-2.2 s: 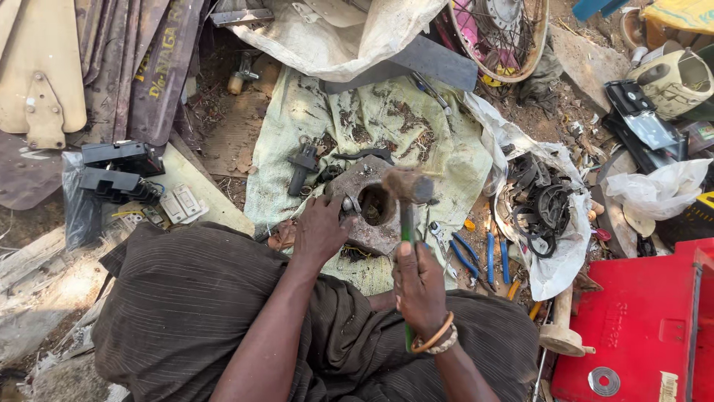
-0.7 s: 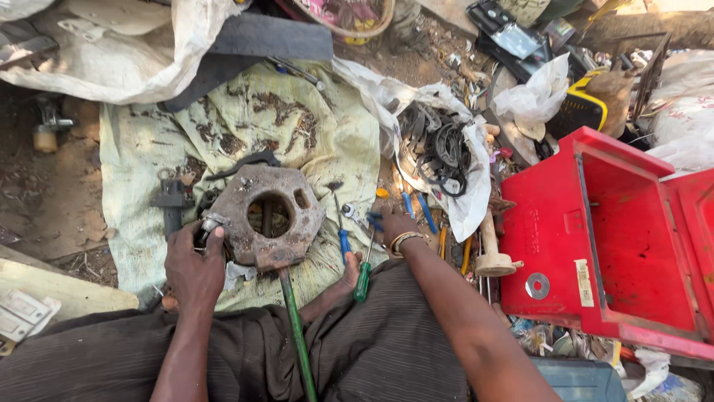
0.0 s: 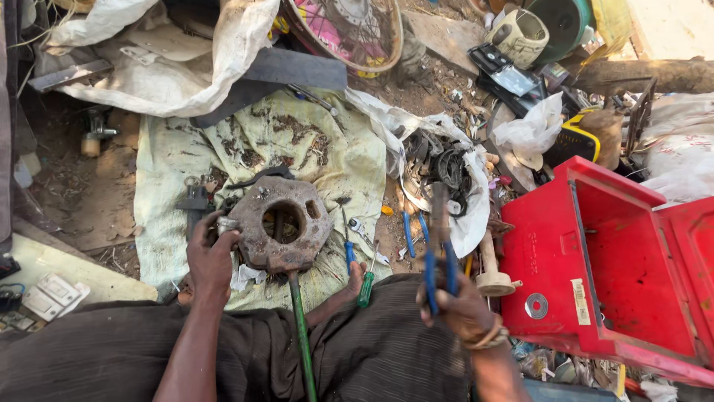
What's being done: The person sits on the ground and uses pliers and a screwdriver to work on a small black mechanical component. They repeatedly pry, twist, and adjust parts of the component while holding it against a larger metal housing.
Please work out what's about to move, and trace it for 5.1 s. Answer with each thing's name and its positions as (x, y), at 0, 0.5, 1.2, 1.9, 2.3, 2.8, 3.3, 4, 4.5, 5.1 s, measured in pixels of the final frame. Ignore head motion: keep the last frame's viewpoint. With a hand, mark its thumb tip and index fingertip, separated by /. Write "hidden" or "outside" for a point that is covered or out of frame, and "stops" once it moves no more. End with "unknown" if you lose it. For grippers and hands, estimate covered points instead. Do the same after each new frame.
green-handled hammer: (299, 318) (299, 318) (299, 318) (299, 318) (299, 318) (299, 318) (308, 268) (461, 163) (416, 158) (447, 166)
large blue-handled pliers: (441, 251) (325, 324) (298, 310) (247, 271) (248, 262) (220, 264) (229, 264) stops
small round metal component: (226, 227) (242, 245) (257, 280) (267, 234) (265, 223) (226, 229) (237, 233) stops
left hand: (236, 234)/(221, 214) (238, 238)/(246, 229) (280, 284)/(268, 270) (265, 322)/(236, 257) (252, 302)/(237, 258) (232, 288)/(213, 271) (236, 284)/(224, 270) (235, 288)/(226, 271) (236, 287)/(221, 272) (236, 286)/(228, 273)
right hand: (440, 293)/(427, 259) (320, 341)/(303, 327) (307, 329)/(303, 310) (245, 292)/(247, 277) (265, 220)/(259, 216) (278, 286)/(309, 260) (301, 285)/(303, 271) (379, 206)/(366, 203) (363, 210)/(356, 204) (386, 180)/(373, 182)

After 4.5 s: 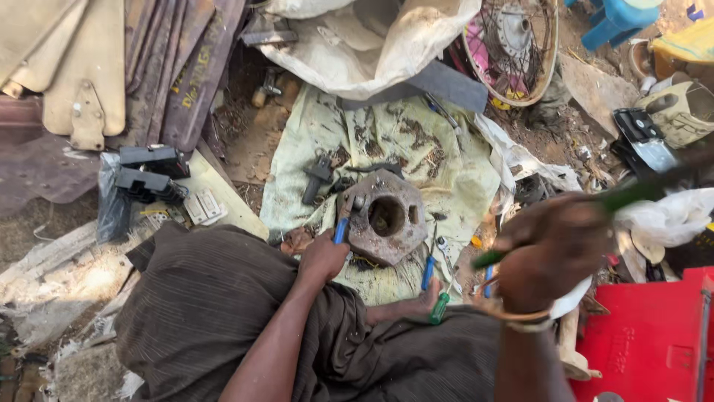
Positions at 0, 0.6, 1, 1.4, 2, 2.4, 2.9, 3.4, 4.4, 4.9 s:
green-handled hammer: (625, 199) (661, 216) (462, 223) (424, 237) (400, 236) (625, 210) (685, 216) (633, 184) (427, 230) (419, 231)
right hand: (551, 224)/(535, 217) (598, 207)/(570, 204) (449, 242)/(450, 247) (421, 225)/(421, 227) (417, 222)/(411, 235) (494, 217)/(477, 226) (581, 199)/(563, 193) (561, 219)/(543, 223) (420, 244)/(421, 254) (408, 234)/(411, 252)

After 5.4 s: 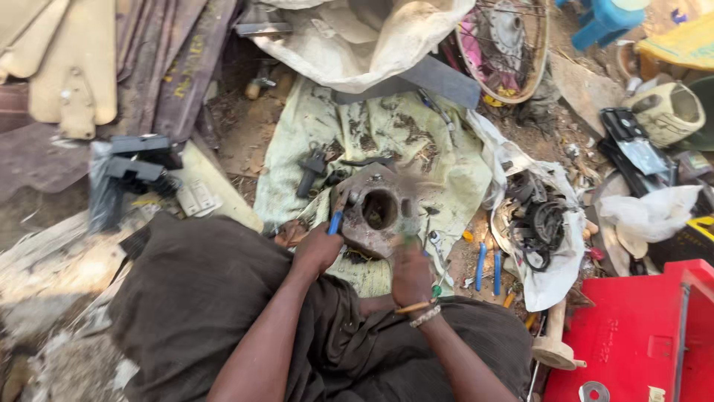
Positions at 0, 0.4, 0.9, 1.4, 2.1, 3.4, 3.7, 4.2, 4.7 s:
green-handled hammer: (408, 232) (673, 195) (395, 235) (398, 295) (368, 257) (376, 296) stops
large blue-handled pliers: (337, 217) (332, 210) (332, 215) (329, 210) outside (252, 180) (282, 153) (398, 304) (415, 277)
left hand: (332, 233)/(326, 221) (330, 233)/(323, 218) (333, 236)/(322, 219) (336, 233)/(337, 229) outside (269, 193)/(267, 192) (295, 180)/(291, 182) (390, 289)/(376, 282) (347, 194)/(346, 198)
right hand: (399, 221)/(402, 228) (570, 206)/(549, 206) (395, 251)/(397, 271) (394, 285)/(385, 302) (357, 270)/(360, 275) (351, 176)/(353, 175) (245, 235)/(267, 184) (402, 273)/(381, 268) (412, 255)/(407, 253)

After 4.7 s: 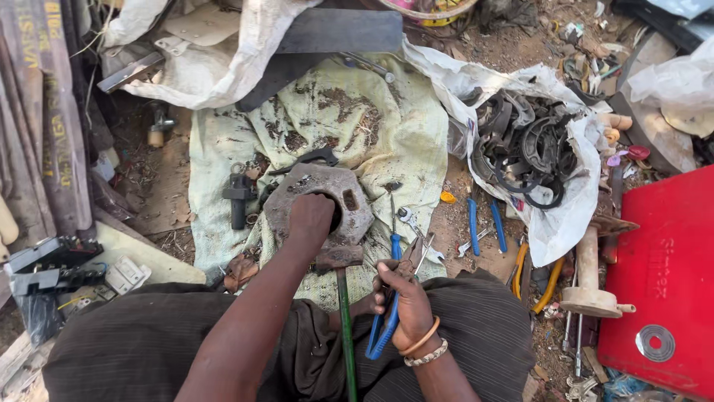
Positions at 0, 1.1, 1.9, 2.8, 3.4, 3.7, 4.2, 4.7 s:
large blue-handled pliers: (396, 293) (377, 334) (359, 341) (322, 343) (332, 344) (319, 356) (349, 338) (359, 296)
small round metal component: hidden (329, 315) (313, 299) (286, 284) (279, 300) (284, 295) (278, 299) (270, 286)
left hand: (320, 213)/(322, 217) (341, 338)/(330, 304) (330, 316)/(319, 283) (265, 281)/(294, 271) (275, 292)/(292, 283) (264, 288)/(292, 286) (262, 287)/(284, 281) (242, 269)/(253, 268)
right hand: (386, 269)/(383, 266) (360, 312)/(355, 287) (355, 309)/(340, 306) (317, 357)/(317, 344) (323, 359)/(327, 360) (310, 364)/(306, 369) (336, 341)/(338, 342) (337, 298)/(350, 302)

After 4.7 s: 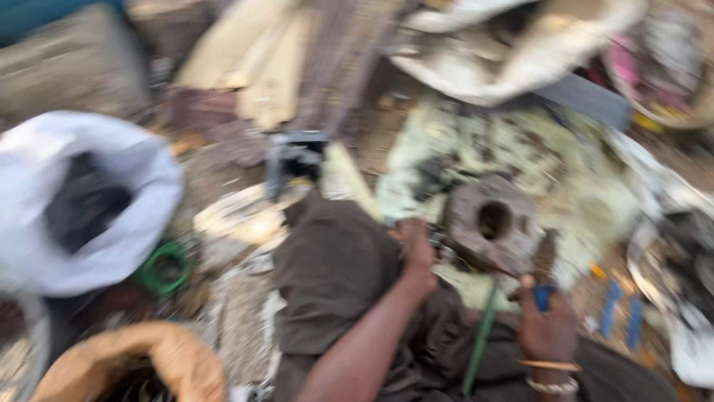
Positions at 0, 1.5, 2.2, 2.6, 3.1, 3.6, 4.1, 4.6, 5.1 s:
large blue-handled pliers: (543, 285) (496, 294) stops
small round metal component: (435, 238) (518, 266) (512, 273) (499, 298) (527, 261) hidden hidden hidden hidden
thin dark wire scraps: hidden hidden hidden hidden hidden hidden hidden (453, 246) (484, 228)
left hand: (424, 212)/(428, 217) (499, 240)/(525, 250) (508, 240)/(523, 254) (506, 250)/(524, 266) (491, 251)/(469, 216) (483, 263)/(474, 252) (469, 254)/(470, 251) (464, 253)/(457, 241) (463, 241)/(461, 230)
right hand: (514, 276)/(513, 288) (513, 281)/(520, 261) (534, 281)/(520, 264) (525, 289)/(516, 275) (552, 236)/(532, 226) (520, 174)/(503, 148) (681, 392)/(651, 353) (683, 391)/(647, 356) (673, 384)/(641, 349)

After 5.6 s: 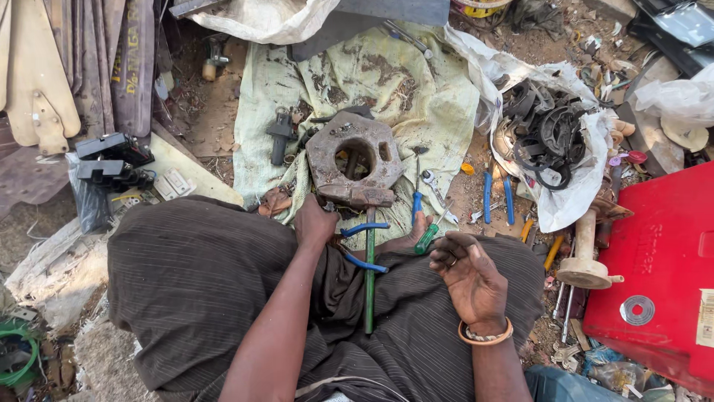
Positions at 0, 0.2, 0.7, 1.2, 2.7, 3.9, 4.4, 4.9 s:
large blue-handled pliers: (351, 243) (351, 243) (351, 243) (351, 243) (360, 256) (449, 158) stops
green-handled screwdriver: (432, 232) (432, 232) (432, 232) (432, 232) (432, 232) (465, 198) (352, 200) (349, 216)
black plastic mechanical component: hidden hidden hidden outside (269, 158) (321, 199) (330, 210) (290, 192)
thin dark wire scraps: (328, 204) (321, 204) (267, 186) hidden hidden hidden hidden hidden
left hand: (339, 218)/(322, 210) (330, 210)/(310, 201) (289, 200)/(280, 198) outside (283, 186)/(270, 154) (302, 179)/(329, 178) (305, 179)/(318, 190) (286, 173)/(289, 179)
right hand: (477, 253)/(451, 237) (475, 254)/(450, 238) (476, 258)/(452, 242) (487, 231)/(461, 226) (361, 272)/(364, 249) (447, 217)/(464, 188) (332, 229)/(347, 209) (337, 255)/(349, 227)

